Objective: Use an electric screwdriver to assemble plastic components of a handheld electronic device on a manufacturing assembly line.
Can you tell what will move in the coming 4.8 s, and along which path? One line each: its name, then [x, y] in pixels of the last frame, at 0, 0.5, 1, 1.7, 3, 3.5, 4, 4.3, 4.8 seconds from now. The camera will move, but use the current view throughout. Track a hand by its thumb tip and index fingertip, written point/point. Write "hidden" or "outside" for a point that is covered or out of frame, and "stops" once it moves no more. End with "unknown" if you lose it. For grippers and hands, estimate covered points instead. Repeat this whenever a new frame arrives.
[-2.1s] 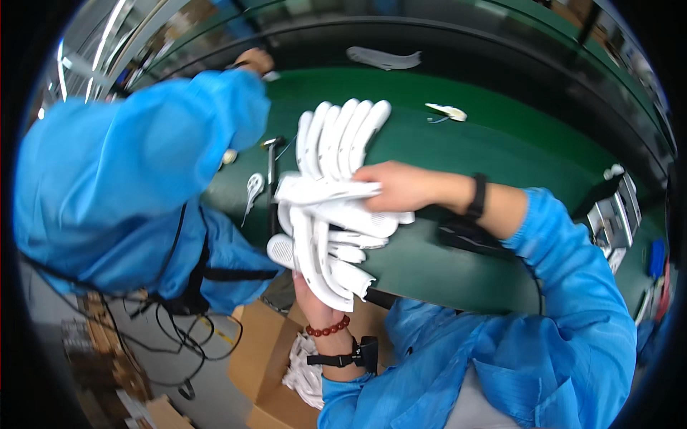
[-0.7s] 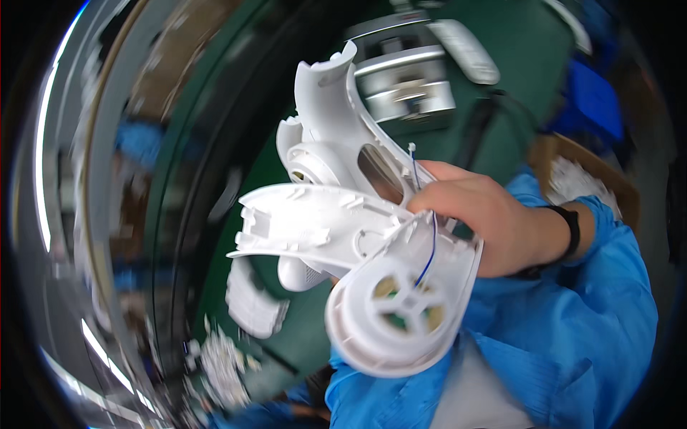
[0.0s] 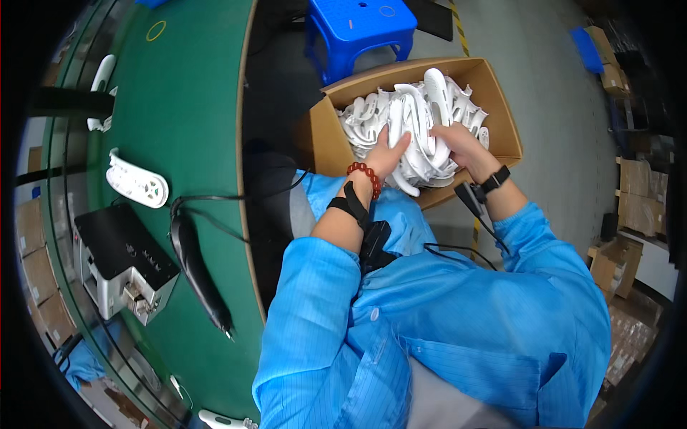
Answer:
white curved shell with speaker grille: hidden hidden [349, 171] [203, 393] outside outside outside stops
nested stack of white curved shells: [236, 428] [236, 428] [236, 428] [236, 428] [236, 428] [236, 428] [236, 428] [223, 414] [226, 413]
white shell with speaker and wire: hidden hidden hidden hidden [99, 314] [204, 401] [205, 395] [216, 406] [219, 405]
left hand: [411, 141]/[390, 131] [369, 182]/[359, 175] [365, 169]/[370, 165] [198, 392]/[177, 382] outside outside outside [228, 420]/[236, 418] [242, 417]/[238, 423]
right hand: [432, 131]/[425, 131] [439, 125]/[443, 120] [400, 180]/[406, 174] [460, 121]/[471, 112] [102, 306]/[94, 300] [203, 403]/[202, 395] [207, 400]/[197, 389] [220, 416]/[217, 408] [241, 420]/[227, 407]

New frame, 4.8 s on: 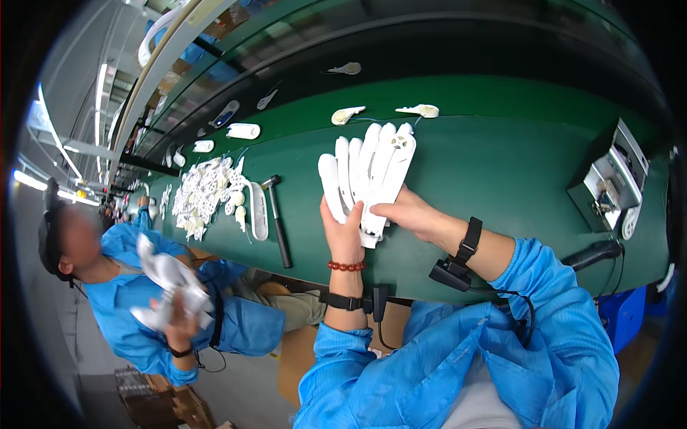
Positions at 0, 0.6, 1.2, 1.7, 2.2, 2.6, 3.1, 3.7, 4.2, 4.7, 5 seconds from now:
nested stack of white curved shells: [356, 177] [381, 195] [389, 195] stops
white shell with speaker and wire: [391, 180] [429, 192] [504, 198] [513, 249] [516, 246] [524, 250] [524, 249] [528, 248] [543, 248] stops
black electric screwdriver: [590, 255] [590, 255] [590, 255] [590, 255] [632, 262] [622, 259] [657, 204] [652, 188] [633, 202] [625, 202] [625, 205]
left hand: [360, 204]/[335, 187] [398, 218]/[385, 196] [490, 174]/[471, 152] [510, 253]/[516, 227] [506, 268]/[521, 226] [516, 268]/[527, 228] [518, 265]/[526, 227] [521, 264]/[528, 226] [543, 265]/[544, 230] stops
right hand: [373, 209]/[372, 183] [428, 199]/[415, 207] [516, 200]/[510, 181] [605, 267]/[598, 273] [642, 301]/[642, 272] [588, 279]/[593, 256] [651, 197]/[647, 203] [646, 177]/[647, 176] [623, 199]/[620, 193] [606, 199]/[604, 198] [600, 201]/[601, 199]

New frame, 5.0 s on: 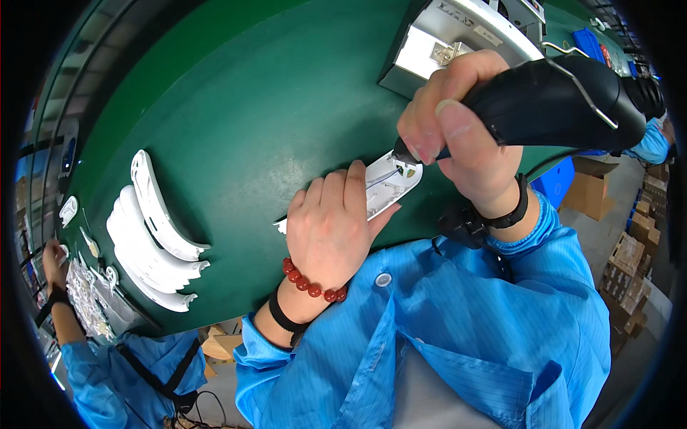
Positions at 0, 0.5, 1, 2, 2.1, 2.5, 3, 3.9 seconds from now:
black electric screwdriver: [521, 109] [517, 107] [516, 98] [514, 95] [512, 102] [532, 119] [607, 75] [585, 53]
right hand: [438, 111]/[445, 99] [437, 107]/[435, 86] [453, 101]/[446, 83] [438, 96]/[435, 87] [431, 103]/[433, 93] [406, 121]/[426, 128] [586, 48]/[570, 32] [557, 20]/[548, 30]

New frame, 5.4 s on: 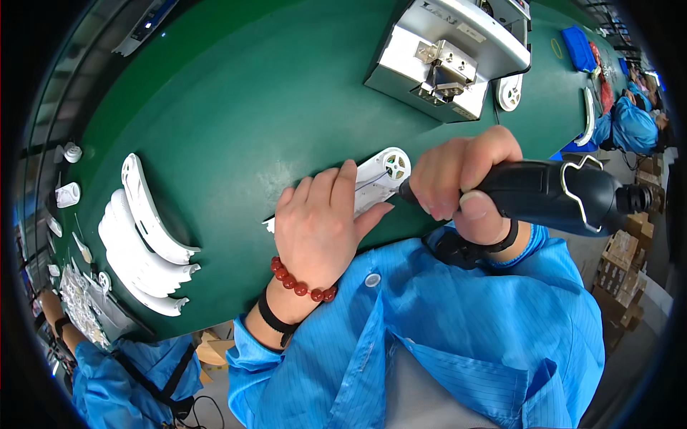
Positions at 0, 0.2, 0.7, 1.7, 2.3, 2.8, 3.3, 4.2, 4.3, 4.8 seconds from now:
white shell with speaker and wire: [363, 186] [364, 186] [368, 187] [362, 190] [353, 197] [356, 193] [368, 231] [369, 207] stops
black electric screwdriver: [531, 195] [533, 204] [586, 63] [554, 114] [510, 159] [510, 146] [598, 185] [586, 68] [584, 67] [587, 75]
left hand: [378, 208]/[349, 166] [376, 208]/[349, 166] [372, 215]/[354, 191] [368, 222]/[361, 201] [364, 221]/[355, 207] [366, 221]/[355, 210] [344, 255]/[330, 203] [368, 241]/[354, 185] [367, 236]/[355, 183] [373, 236]/[361, 184]
right hand: [472, 207]/[472, 172] [457, 224]/[462, 180] [565, 38]/[548, 23] [534, 87]/[510, 83] [402, 186]/[410, 140] [402, 166]/[410, 143] unknown

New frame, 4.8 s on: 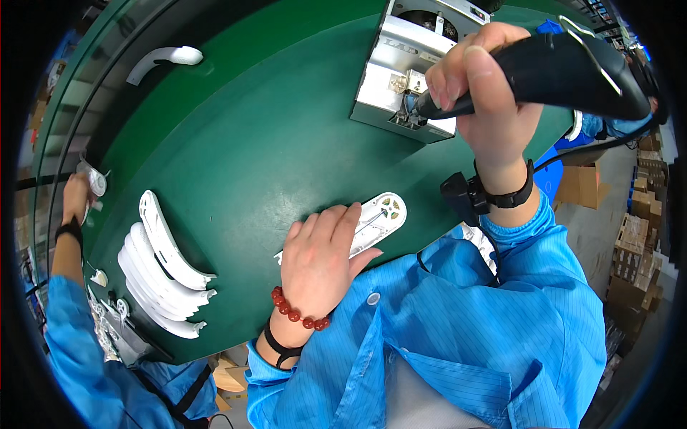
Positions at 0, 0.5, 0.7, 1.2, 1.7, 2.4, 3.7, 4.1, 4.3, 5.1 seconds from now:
white shell with speaker and wire: [363, 227] [360, 230] [359, 227] [362, 232] [346, 249] [245, 80] [114, 76] stops
black electric screwdriver: [531, 75] [524, 86] [498, 158] [477, 182] [449, 226] outside [633, 77] [511, 112] [491, 130] [468, 119]
white shell with speaker and dark window: [162, 57] [162, 57] [162, 57] [162, 57] [162, 57] [162, 57] [173, 43] [225, 211] [237, 212] [301, 215]
white shell with blue battery and circuit board: hidden hidden hidden hidden outside outside outside [358, 72] [349, 93] [323, 112]
left hand: [371, 254]/[355, 208] [373, 254]/[353, 209] [382, 250]/[344, 209] [384, 248]/[347, 210] [363, 247]/[341, 221] [258, 117]/[227, 78] [144, 81]/[135, 62] [245, 239]/[244, 246] [255, 241]/[255, 247] [275, 176]/[259, 136]
right hand: [475, 60]/[473, 58] [449, 84]/[452, 79] [460, 141]/[454, 161] [383, 213]/[384, 202] [345, 251]/[362, 244] outside unknown

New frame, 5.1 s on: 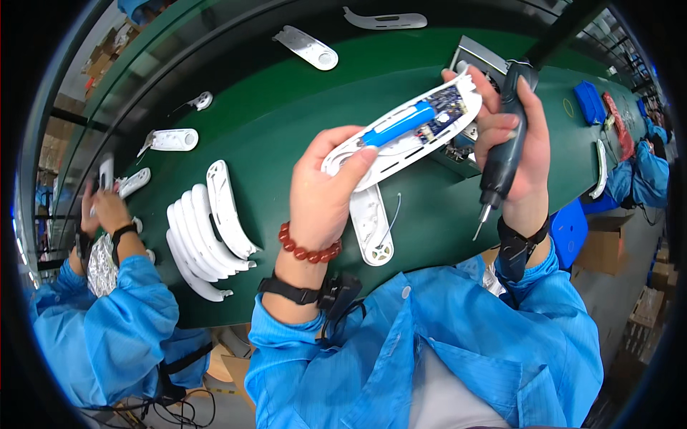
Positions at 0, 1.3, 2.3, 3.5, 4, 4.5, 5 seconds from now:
white shell with speaker and wire: [307, 48] [307, 48] [307, 48] [307, 48] [449, 26] outside [336, 207]
black electric screwdriver: [507, 142] [484, 140] [454, 158] [437, 176] [417, 231] [444, 240] [414, 187]
white shell with blue battery and circuit board: [404, 129] [334, 150] [310, 140] [141, 232] [154, 253] stops
left hand: [368, 152]/[359, 126] [331, 172]/[338, 155] [333, 170]/[315, 125] [152, 223]/[139, 218] [438, 30]/[450, 23] outside [343, 201]/[324, 185]
right hand: [525, 84]/[468, 69] [476, 134]/[437, 115] [441, 173]/[421, 160] [429, 218]/[410, 207] [440, 268]/[416, 260] [463, 273]/[434, 262] [403, 210]/[404, 202]

